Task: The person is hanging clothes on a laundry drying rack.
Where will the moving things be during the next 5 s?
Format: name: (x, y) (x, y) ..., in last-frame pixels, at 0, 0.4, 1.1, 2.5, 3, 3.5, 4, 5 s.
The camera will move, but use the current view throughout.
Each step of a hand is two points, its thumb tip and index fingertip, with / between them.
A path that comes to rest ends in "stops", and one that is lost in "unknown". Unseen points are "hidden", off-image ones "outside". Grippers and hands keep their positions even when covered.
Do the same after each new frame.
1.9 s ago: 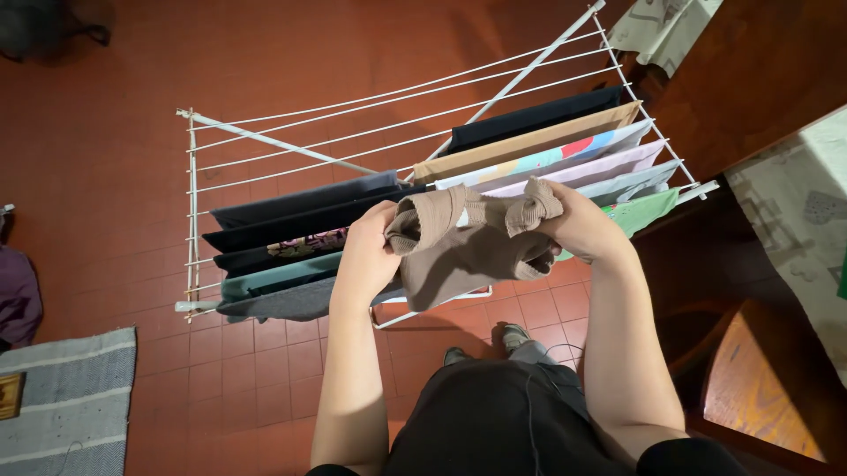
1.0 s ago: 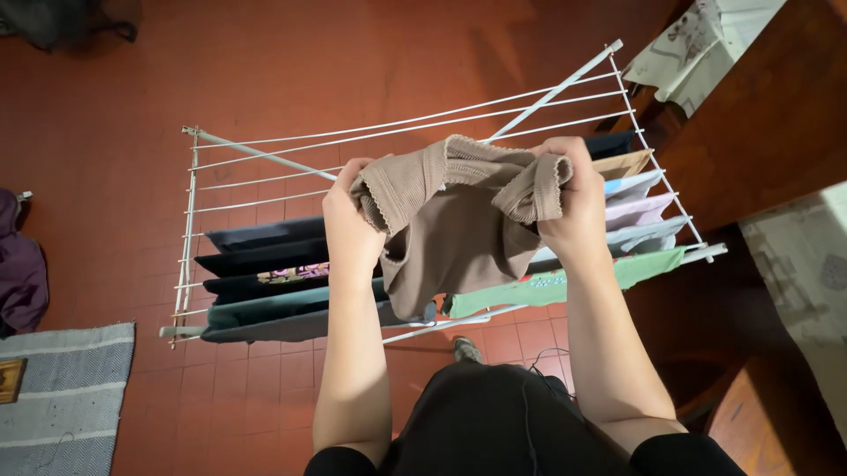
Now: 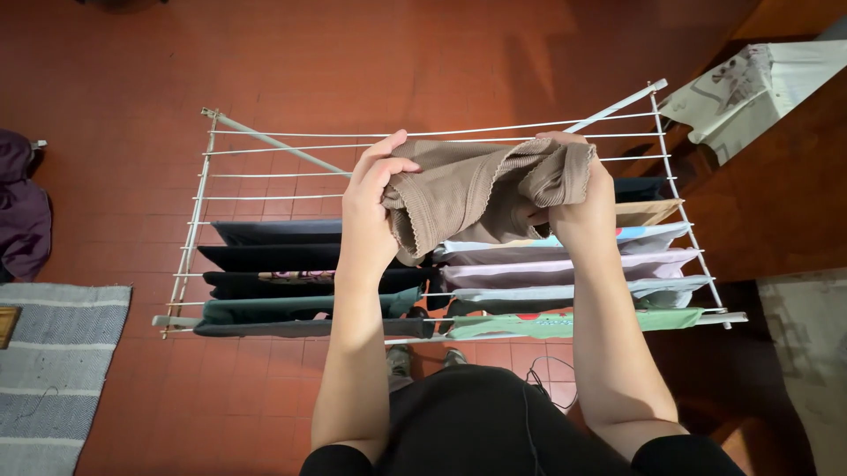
taupe ribbed top: (479, 192) (425, 187) (401, 140) (466, 158) (534, 170) (519, 181) (518, 179) (520, 168)
left hand: (417, 193)/(414, 169) (367, 182)/(357, 162) (312, 136)/(328, 113) (411, 160)/(416, 149) (473, 172)/(480, 170) (482, 202)/(473, 187) (482, 211)/(490, 191) (485, 207)/(500, 178)
right hand: (544, 173)/(542, 142) (477, 172)/(478, 153) (461, 111)/(462, 99) (511, 146)/(508, 141) (578, 164)/(574, 163) (545, 173)/(572, 174) (534, 175)/(540, 185) (525, 178)/(528, 172)

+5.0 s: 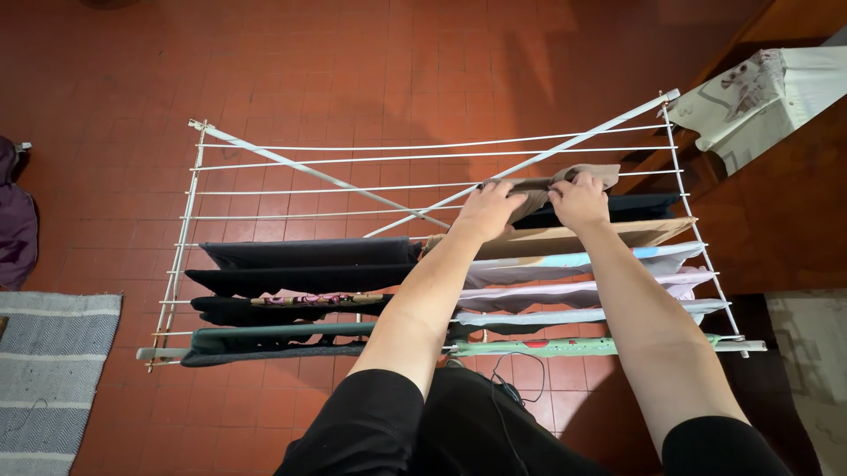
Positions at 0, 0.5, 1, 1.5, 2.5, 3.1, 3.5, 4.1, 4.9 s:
taupe ribbed top: (545, 185) (545, 186) (546, 185) (546, 184) (550, 187) (569, 188) (564, 189) (565, 189) (600, 200)
left hand: (509, 228)/(525, 197) (509, 211)/(513, 210) (521, 220)/(506, 207) (513, 203)/(495, 184) (484, 205)/(471, 218) (480, 207)/(469, 213) (452, 214)/(451, 213) (456, 223)/(452, 217) (446, 241)/(444, 221)
right hand: (550, 195)/(553, 187) (560, 192)/(563, 184) (545, 199)/(569, 193) (570, 190)/(603, 175) (587, 194)/(595, 200) (503, 201)/(511, 203) (474, 207)/(493, 210) (479, 203)/(495, 212) (503, 227)/(503, 210)

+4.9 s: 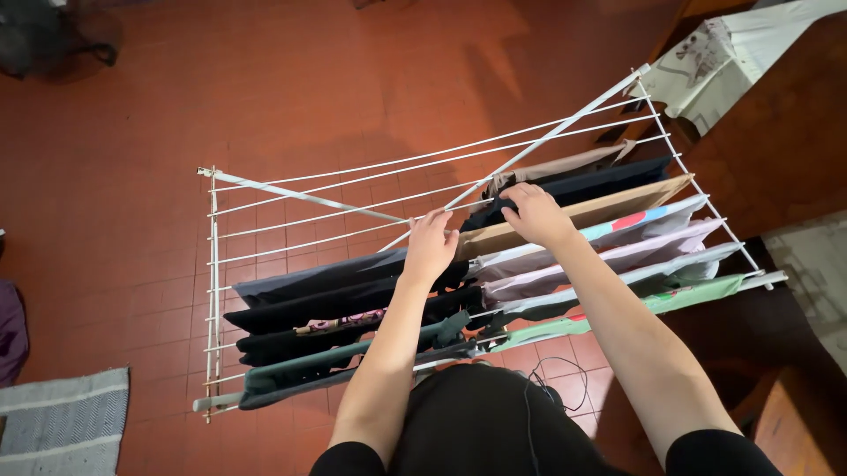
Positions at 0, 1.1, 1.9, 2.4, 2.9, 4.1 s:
left hand: (455, 231)/(450, 213) (583, 264)/(583, 254) (747, 357)/(749, 343) outside outside outside
right hand: (505, 210)/(503, 195) (611, 273)/(627, 248) (788, 381)/(814, 365) outside outside outside

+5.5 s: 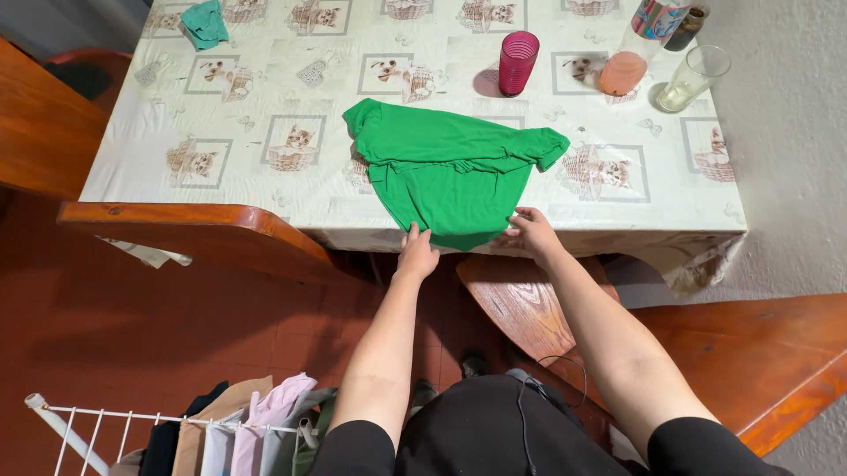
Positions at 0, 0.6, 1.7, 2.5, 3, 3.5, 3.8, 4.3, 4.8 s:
bright green T-shirt: (450, 165) (448, 161) (419, 193) (450, 289) (423, 330) (419, 354) (424, 384) (449, 425) (487, 397)
left hand: (435, 254)/(428, 230) (437, 252)/(429, 229) (433, 216)/(435, 201) (431, 256)/(433, 228) (390, 308)/(409, 278) (410, 353)/(357, 296) (395, 361)/(376, 324) (392, 372)/(377, 362) (397, 386)/(387, 375)
right hand: (512, 216)/(514, 209) (490, 199)/(490, 206) (441, 231)/(438, 219) (448, 263)/(443, 242) (437, 289)/(428, 276) (455, 320)/(441, 318) (467, 359)/(441, 344) (495, 408)/(472, 383) (578, 356)/(554, 335)

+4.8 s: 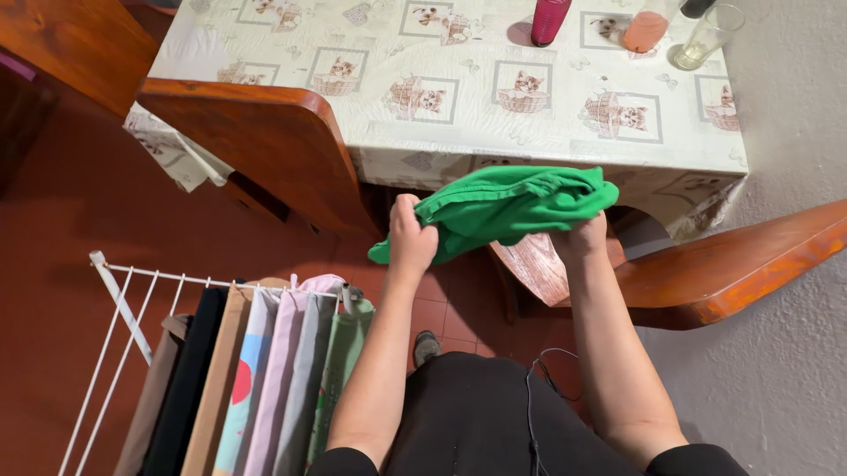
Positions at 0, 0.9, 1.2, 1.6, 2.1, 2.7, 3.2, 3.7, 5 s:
bright green T-shirt: (503, 206) (474, 231) (455, 252) (438, 261) (407, 279) (375, 337) (327, 416) (294, 455) (239, 469)
left hand: (423, 221)/(416, 207) (416, 244)/(405, 234) (406, 254)/(401, 234) (376, 272)/(383, 255) (326, 319)/(340, 297) (292, 405)/(303, 368) outside/(260, 447) outside outside
right hand: (581, 183)/(562, 175) (543, 196)/(510, 185) (487, 232)/(470, 207) (467, 217)/(448, 201) (440, 211)/(418, 208) (402, 261)/(372, 251) (355, 375)/(325, 332) (316, 417)/(292, 390) (277, 360)/(256, 364)

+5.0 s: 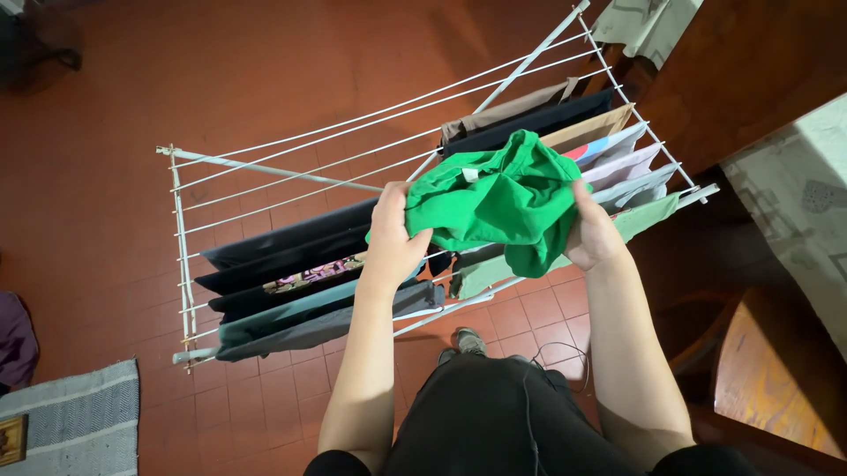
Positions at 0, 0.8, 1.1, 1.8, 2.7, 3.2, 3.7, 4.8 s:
bright green T-shirt: (494, 201) (507, 175) (476, 169) (340, 170) (325, 205) (328, 202) (332, 199) (349, 197)
left hand: (431, 219)/(419, 190) (444, 195)/(425, 166) (411, 180)/(399, 156) (280, 183)/(265, 165) (286, 237)/(286, 210) (285, 219)/(283, 216) (302, 216)/(289, 214) (256, 214)/(250, 219)
right hand: (579, 179)/(549, 170) (579, 173)/(597, 158) (547, 175)/(569, 157) (413, 154)/(435, 125) (401, 181)/(394, 171) (380, 185)/(379, 165) (379, 183)/(380, 185) (388, 181)/(386, 184)

